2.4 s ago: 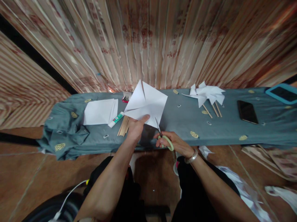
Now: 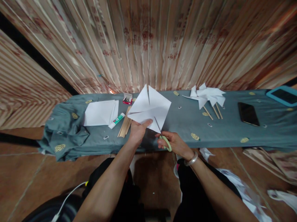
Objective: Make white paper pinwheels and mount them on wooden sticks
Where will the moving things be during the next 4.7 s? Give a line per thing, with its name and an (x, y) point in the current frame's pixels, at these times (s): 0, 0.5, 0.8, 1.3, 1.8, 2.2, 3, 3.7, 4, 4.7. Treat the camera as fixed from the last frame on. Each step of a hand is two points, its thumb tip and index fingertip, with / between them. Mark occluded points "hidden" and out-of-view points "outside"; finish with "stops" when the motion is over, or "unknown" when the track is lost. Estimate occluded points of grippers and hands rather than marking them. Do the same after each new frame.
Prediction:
white paper square with diagonal slits: (150, 109) (152, 111) (152, 111) (153, 112) (153, 112) (154, 113) (154, 116) (154, 122) (159, 131) (158, 117)
green-handled scissors: (162, 135) (162, 135) (162, 135) (163, 135) (163, 135) (163, 134) (163, 137) (190, 123) (180, 125) (179, 118)
left hand: (154, 120)/(148, 114) (156, 121)/(150, 116) (155, 121)/(150, 115) (156, 123)/(151, 117) (156, 123)/(151, 119) (157, 124)/(152, 121) (157, 123)/(152, 118) (151, 130)/(148, 124) (155, 136)/(153, 131) (148, 122)/(155, 119)
right hand: (156, 141)/(156, 139) (157, 141)/(157, 142) (156, 141)/(158, 142) (157, 140)/(159, 142) (156, 140)/(157, 141) (156, 139)/(160, 143) (160, 140)/(158, 146) (180, 129)/(182, 122) (172, 134)/(172, 127) (168, 120)/(171, 118)

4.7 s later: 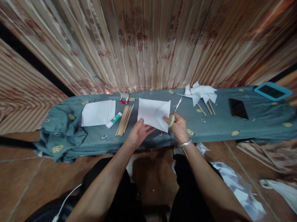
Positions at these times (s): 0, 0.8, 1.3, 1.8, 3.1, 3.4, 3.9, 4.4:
white paper square with diagonal slits: (154, 114) (140, 108) (140, 107) (142, 108) (140, 108) (140, 109) (142, 110) (143, 110)
green-handled scissors: (174, 114) (161, 126) (156, 136) stops
left hand: (143, 118)/(151, 116) (143, 115)/(137, 109) (142, 114)/(137, 107) (144, 115)/(140, 109) (142, 115)/(136, 108) (143, 115)/(137, 108) (144, 116)/(138, 109) (146, 117)/(140, 109)
right hand: (163, 116)/(167, 115) (155, 129)/(154, 130) (152, 140)/(152, 143) (152, 139)/(152, 143) (150, 141)/(152, 143) (150, 141)/(152, 142) (149, 141)/(151, 141) (149, 139)/(150, 140)

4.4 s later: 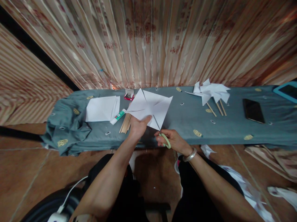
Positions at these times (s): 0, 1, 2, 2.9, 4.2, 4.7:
white paper square with diagonal slits: (149, 108) (151, 109) (152, 110) (147, 110) (153, 118) (153, 118)
green-handled scissors: (161, 133) (162, 132) (162, 133) (163, 135) (185, 117) (185, 117)
left hand: (151, 115)/(145, 107) (152, 116)/(147, 108) (154, 118)/(150, 115) (149, 115)/(145, 110) (149, 126)/(154, 119) (151, 130)/(152, 122)
right hand: (155, 139)/(155, 139) (154, 139)/(156, 140) (154, 137)/(156, 139) (158, 143)/(158, 142) (170, 120)/(168, 114) (159, 126)/(160, 118)

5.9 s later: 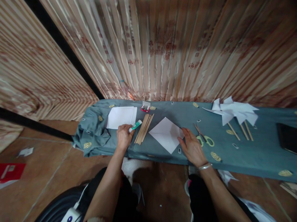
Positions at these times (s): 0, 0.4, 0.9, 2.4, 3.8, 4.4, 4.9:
green and white glue stick: (136, 126) (161, 135) (181, 135) (179, 129) (176, 128) (180, 128) (180, 128)
white glue stick cap: (130, 130) (152, 139) (159, 140) (132, 129) stops
left hand: (133, 130)/(132, 126) (157, 139)/(158, 135) (165, 141)/(164, 135) (172, 150)/(173, 140) unknown
right hand: (179, 137)/(182, 129) (170, 142)/(169, 135) (181, 131)/(178, 134) (173, 129)/(174, 130) (170, 130)/(174, 132) (174, 128)/(176, 131) (174, 128)/(176, 130)

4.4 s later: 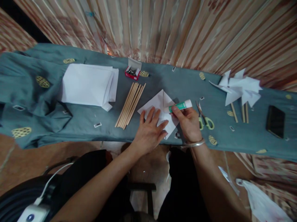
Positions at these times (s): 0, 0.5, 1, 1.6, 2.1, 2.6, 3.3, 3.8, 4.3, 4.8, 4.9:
green and white glue stick: (179, 107) (179, 107) (177, 106) (172, 107) (171, 109) (173, 110) (175, 108) (175, 107) stops
right hand: (171, 107)/(172, 110) (172, 107)/(173, 110) (167, 108)/(170, 110) (163, 111)/(167, 111) (163, 113)/(165, 111) (165, 115)/(167, 111) (167, 113)/(169, 110) (167, 111)/(169, 108) stops

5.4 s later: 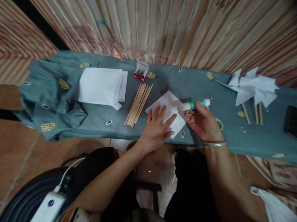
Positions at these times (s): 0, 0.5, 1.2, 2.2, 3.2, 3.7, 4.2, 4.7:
green and white glue stick: (195, 105) (198, 107) (182, 116) (173, 120) (127, 99) stops
white glue stick cap: (117, 106) (117, 106) (161, 120) (160, 123) (117, 106) stops
left hand: (172, 131)/(175, 117) (119, 110)/(118, 101) (164, 127)/(162, 116) (161, 127)/(163, 120) (144, 119)/(148, 108) (166, 131)/(168, 127) (165, 125)/(166, 125) (165, 122)/(166, 118)
right hand: (195, 101)/(190, 107) (199, 105)/(193, 108) (188, 116)/(181, 113) (175, 121)/(174, 119) (180, 129)/(173, 122) (178, 133)/(171, 124) (173, 131)/(173, 122) (171, 120)/(170, 120)

